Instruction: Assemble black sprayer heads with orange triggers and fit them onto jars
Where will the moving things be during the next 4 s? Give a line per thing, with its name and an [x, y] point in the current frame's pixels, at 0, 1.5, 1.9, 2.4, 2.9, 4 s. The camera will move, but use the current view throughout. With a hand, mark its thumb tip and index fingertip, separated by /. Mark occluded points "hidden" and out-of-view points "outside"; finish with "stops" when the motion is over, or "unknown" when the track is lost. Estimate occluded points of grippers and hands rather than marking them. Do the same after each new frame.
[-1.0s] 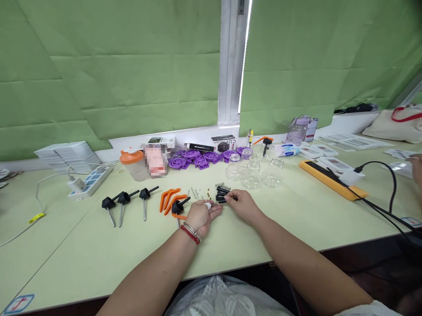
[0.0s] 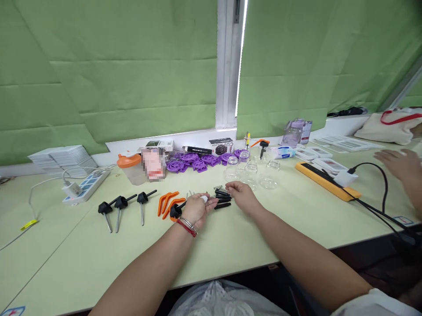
black sprayer head with metal tube: [175, 212] [175, 212] [175, 212] [175, 212] [175, 212] [191, 210]
orange trigger lever: [174, 219] [174, 219] [174, 219] [174, 219] [174, 219] [184, 231]
left hand: [209, 199]/[208, 192] [212, 181]/[216, 177] [220, 184]/[223, 181] [224, 185]/[229, 184] [209, 174]/[213, 174] [189, 216]/[186, 214]
right hand: [230, 188]/[225, 187] [229, 190]/[223, 189] [231, 188]/[226, 184] [232, 189]/[226, 184] [232, 189]/[228, 185] [201, 209]/[205, 213]

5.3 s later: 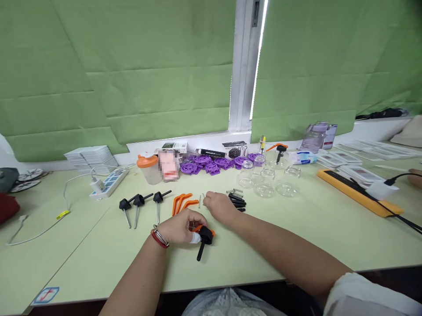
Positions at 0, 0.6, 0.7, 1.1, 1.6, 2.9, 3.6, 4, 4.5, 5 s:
black sprayer head with metal tube: [205, 235] [198, 224] [198, 219] [207, 210] [224, 188] [148, 188] [147, 198] stops
orange trigger lever: [198, 229] [189, 219] [189, 216] [199, 225] [171, 193] [173, 203] stops
left hand: [201, 240]/[208, 234] [195, 227]/[197, 223] [196, 223]/[197, 219] [208, 218]/[207, 212] [171, 196]/[172, 197] [155, 192]/[150, 187] [150, 200]/[147, 201] [153, 193]/[144, 186] [185, 253]/[185, 222] [186, 252]/[187, 224]
right hand: [207, 204]/[207, 208] [201, 207]/[204, 211] [201, 202]/[204, 210] [207, 212]/[207, 210] [225, 190]/[226, 187] [209, 209]/[208, 202] [208, 214]/[208, 208] [218, 202]/[217, 193] [263, 228]/[268, 210] [262, 228]/[267, 211]

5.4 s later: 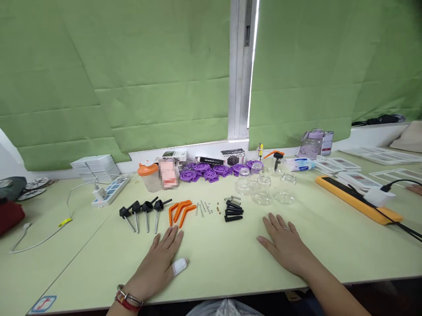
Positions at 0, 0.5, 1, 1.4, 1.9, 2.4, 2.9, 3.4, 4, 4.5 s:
orange trigger lever: [185, 212] [185, 212] [185, 212] [185, 212] [185, 212] [185, 212] [191, 207] [189, 203] [199, 204] [198, 206]

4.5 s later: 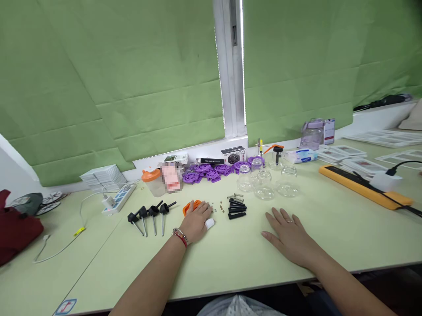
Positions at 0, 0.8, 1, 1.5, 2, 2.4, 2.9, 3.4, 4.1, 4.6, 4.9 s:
orange trigger lever: [196, 203] [196, 203] [196, 203] [196, 203] [196, 203] [196, 203] [196, 203] [196, 203] [202, 204] [206, 205] [206, 203]
orange trigger lever: [199, 205] [194, 208] [194, 208] [194, 208] [194, 208] [194, 208] [194, 208] [194, 208] [200, 208] [209, 208] [208, 207]
thin silver pins: [206, 207] [206, 206] [206, 206] [207, 205] [212, 204] [213, 204] [214, 204] [217, 204] [217, 208] stops
left hand: [213, 220]/[214, 208] [213, 223]/[212, 211] [216, 223]/[212, 211] [221, 223]/[214, 210] [227, 224]/[218, 209] [230, 223]/[219, 209] [233, 220]/[219, 207] [233, 221]/[222, 207] [197, 209]/[196, 200] [201, 205]/[199, 194] [153, 199]/[145, 197]

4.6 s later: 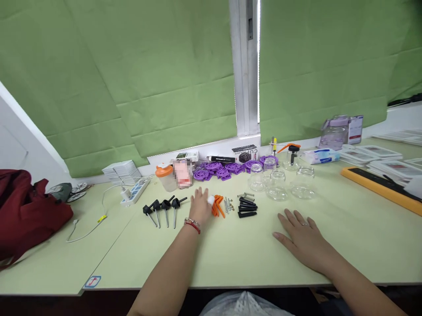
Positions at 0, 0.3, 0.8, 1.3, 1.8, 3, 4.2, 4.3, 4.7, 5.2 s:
black sprayer head with metal tube: [166, 205] [166, 205] [173, 202] [187, 201] [188, 201] [178, 204] stops
black sprayer head with metal tube: [175, 204] [175, 204] [182, 201] [196, 199] [197, 199] [196, 200] [196, 198] stops
left hand: [211, 201]/[209, 191] [165, 193]/[158, 191] [175, 203]/[170, 195] [190, 202]/[183, 195] [191, 202]/[184, 194] [211, 260]/[221, 231] [194, 197]/[195, 188] [196, 196]/[199, 188] [192, 201]/[205, 198] [191, 198]/[203, 194]
right hand: [275, 232]/[279, 215] [274, 232]/[278, 216] [275, 232]/[279, 215] [275, 232]/[279, 215] [274, 232]/[278, 215] [261, 248]/[249, 224] [241, 199]/[237, 202] [239, 196]/[235, 199] [234, 209]/[234, 209] [234, 206]/[234, 209]

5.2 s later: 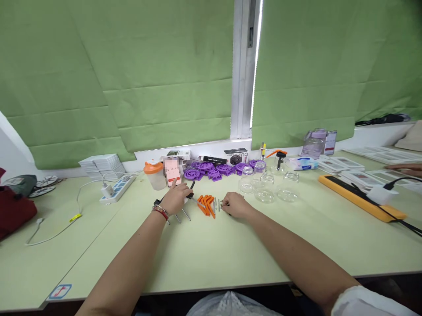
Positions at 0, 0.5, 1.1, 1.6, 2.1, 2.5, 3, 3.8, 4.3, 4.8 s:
black sprayer head with metal tube: [189, 195] [196, 206] [202, 220] [201, 221] stops
small brass fitting: [222, 206] [224, 192] [230, 210] [229, 207] [229, 211] stops
left hand: [183, 197]/[194, 194] [200, 201]/[204, 201] [207, 211]/[208, 218] [210, 219]/[208, 221] stops
right hand: [225, 207]/[225, 210] [229, 192]/[229, 194] [229, 206]/[232, 208] [229, 209]/[232, 208] [230, 211]/[232, 209] [231, 213]/[232, 210] [230, 213]/[232, 212] [230, 212]/[233, 216] [229, 209]/[236, 219] [230, 207]/[234, 216]

